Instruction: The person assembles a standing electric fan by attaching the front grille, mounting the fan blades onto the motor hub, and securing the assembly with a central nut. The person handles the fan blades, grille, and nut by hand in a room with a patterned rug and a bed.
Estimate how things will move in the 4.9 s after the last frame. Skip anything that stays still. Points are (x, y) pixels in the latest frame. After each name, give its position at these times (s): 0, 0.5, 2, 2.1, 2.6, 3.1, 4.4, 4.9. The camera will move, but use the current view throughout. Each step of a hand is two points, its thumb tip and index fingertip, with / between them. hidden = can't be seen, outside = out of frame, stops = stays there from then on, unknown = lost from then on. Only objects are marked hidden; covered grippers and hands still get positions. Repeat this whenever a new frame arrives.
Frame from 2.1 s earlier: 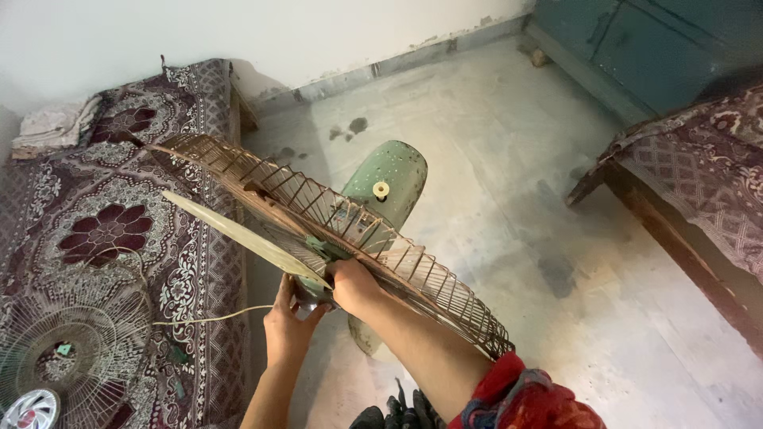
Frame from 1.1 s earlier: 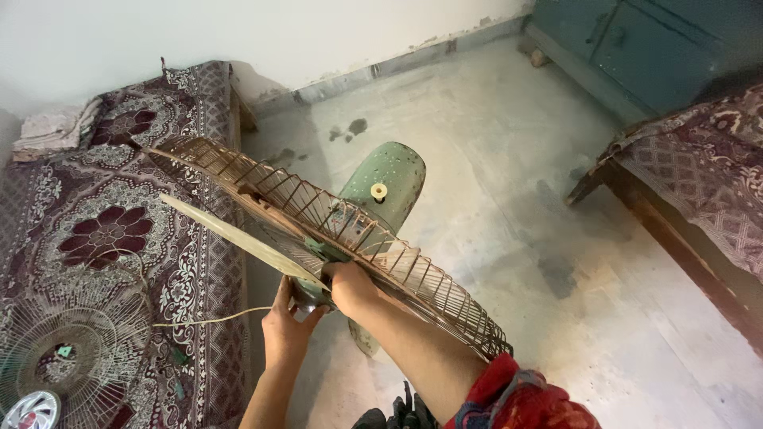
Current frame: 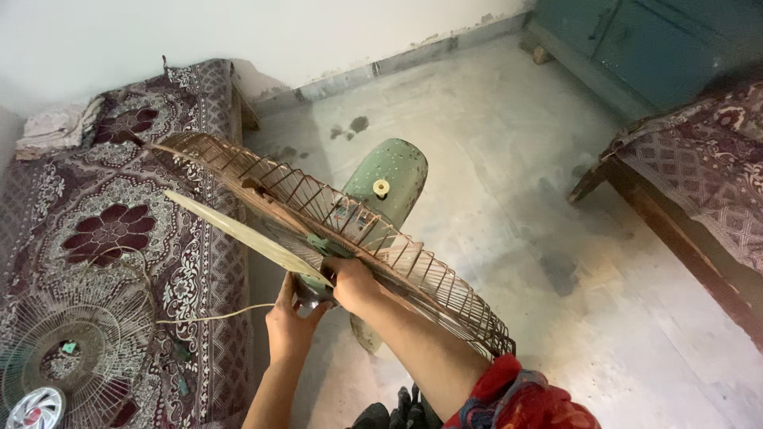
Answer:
right hand: (335, 283)/(324, 272) (334, 285)/(325, 274) (335, 283)/(333, 282) (334, 283)/(333, 282) (341, 285)/(334, 276) (340, 277)/(334, 269) (343, 278)/(334, 272) (348, 278)/(344, 268)

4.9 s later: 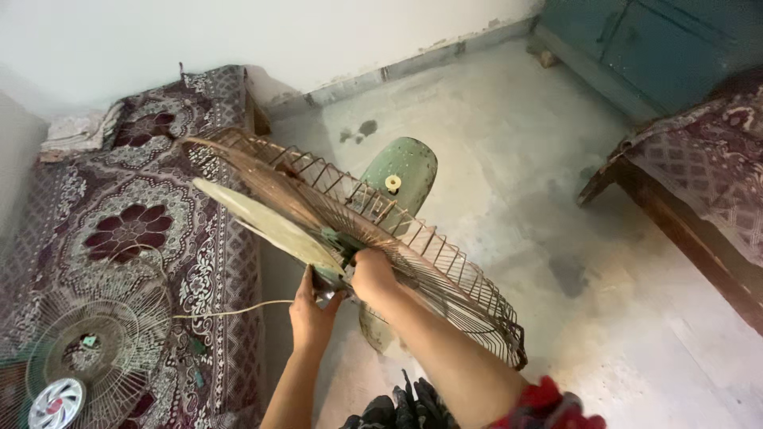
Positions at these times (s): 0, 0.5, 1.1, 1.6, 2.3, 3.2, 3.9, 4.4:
pale green fan blade assembly: (330, 271) (334, 257) (396, 221) (396, 221) (396, 221) (396, 221) (356, 256) (324, 263)
green-handled screwdriver: (195, 343) (195, 343) (195, 343) (195, 343) (220, 325) (158, 281) (351, 317) (361, 294)
left hand: (341, 296)/(307, 267) (327, 304)/(289, 276) (167, 392)/(122, 366) (144, 391)/(109, 364) (199, 359)/(177, 342) (192, 337)/(155, 295) (346, 305)/(283, 262) (345, 296)/(286, 260)
right hand: (360, 274)/(356, 264) (321, 308)/(323, 293) (188, 368)/(161, 328) (182, 357)/(167, 329) (227, 337)/(222, 312) (170, 293)/(182, 265) (376, 336)/(369, 307) (387, 314)/(370, 296)

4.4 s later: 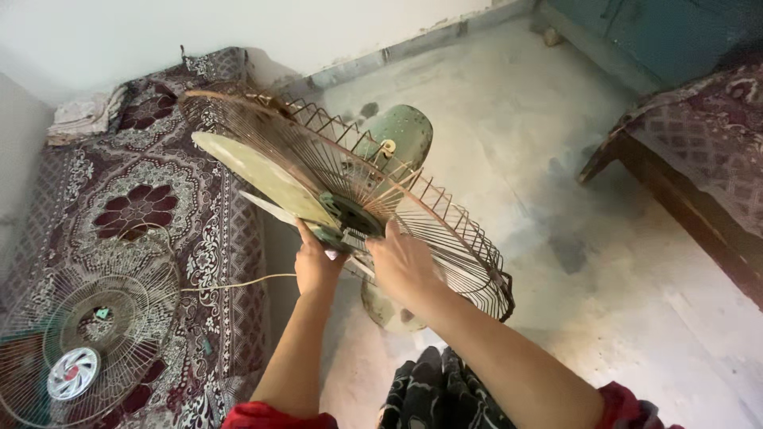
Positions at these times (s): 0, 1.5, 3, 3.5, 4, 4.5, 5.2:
right hand: (389, 262)/(373, 247) (377, 253)/(363, 243) (387, 250)/(381, 232) (376, 244)/(375, 235) (376, 243)/(374, 239) (376, 243)/(375, 240) (378, 248)/(382, 235)

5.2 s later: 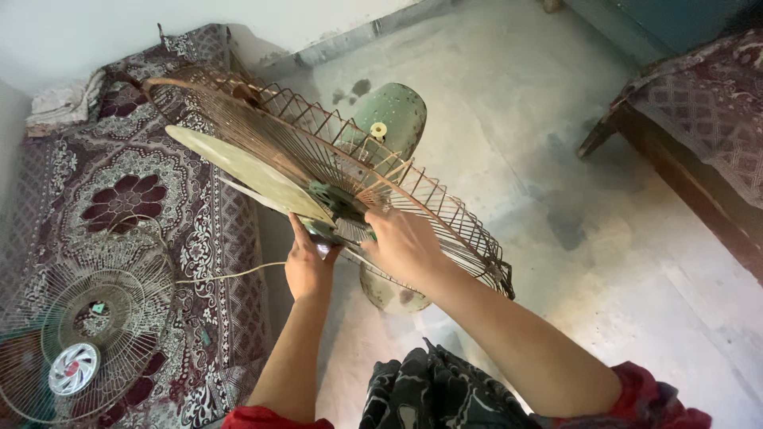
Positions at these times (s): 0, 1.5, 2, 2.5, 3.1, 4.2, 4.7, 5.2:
left hand: (339, 248)/(286, 213) (340, 250)/(286, 212) (342, 247)/(287, 212) (343, 249)/(288, 211) (342, 249)/(289, 213) (339, 248)/(301, 223) stops
right hand: (370, 244)/(374, 230) (374, 240)/(366, 235) (369, 242)/(371, 240) (370, 246)/(370, 240) (369, 244)/(370, 242) (390, 267)/(375, 240) (373, 254)/(360, 237) (375, 255)/(356, 229)

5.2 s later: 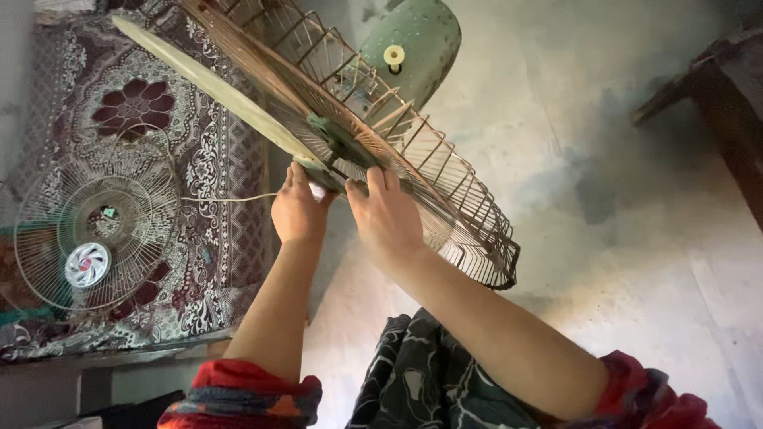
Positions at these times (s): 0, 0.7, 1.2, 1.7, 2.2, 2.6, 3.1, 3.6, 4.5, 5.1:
right hand: (369, 211)/(351, 179) (369, 214)/(351, 181) (361, 197)/(356, 188) (353, 186)/(355, 178) (356, 182)/(356, 181) (353, 181)/(355, 179) (355, 181)/(358, 181) (357, 182)/(359, 181) (355, 182)/(359, 179) (374, 192)/(378, 183)

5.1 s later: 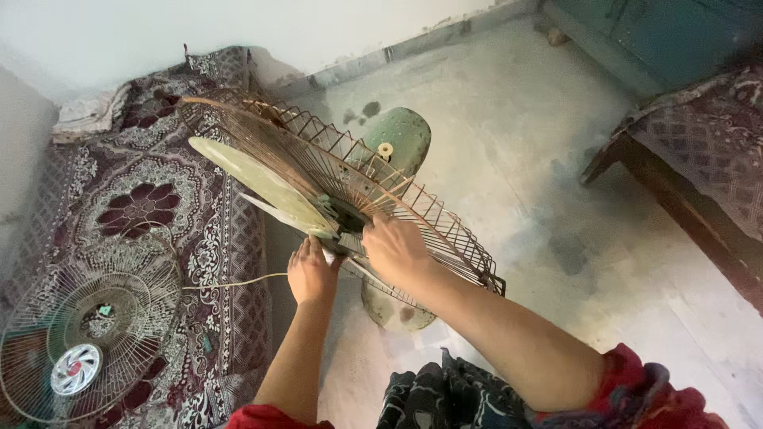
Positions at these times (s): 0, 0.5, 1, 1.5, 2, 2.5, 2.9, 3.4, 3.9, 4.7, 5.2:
left hand: (342, 257)/(311, 235) (344, 257)/(312, 235) (344, 257)/(313, 234) (319, 173)/(253, 121) (314, 174)/(277, 138) (313, 176)/(275, 142) (309, 176)/(273, 144) (309, 177)/(277, 144) (309, 175)/(277, 145) (309, 176)/(273, 141) (311, 175)/(269, 138)
right hand: (377, 247)/(379, 240) (367, 244)/(365, 239) (368, 245)/(366, 239) (378, 252)/(373, 244) (376, 248)/(377, 247) (383, 251)/(383, 246) (377, 249)/(373, 246) (372, 251)/(370, 249) (372, 253)/(371, 249) (382, 244)/(378, 244) (376, 254)/(364, 245)

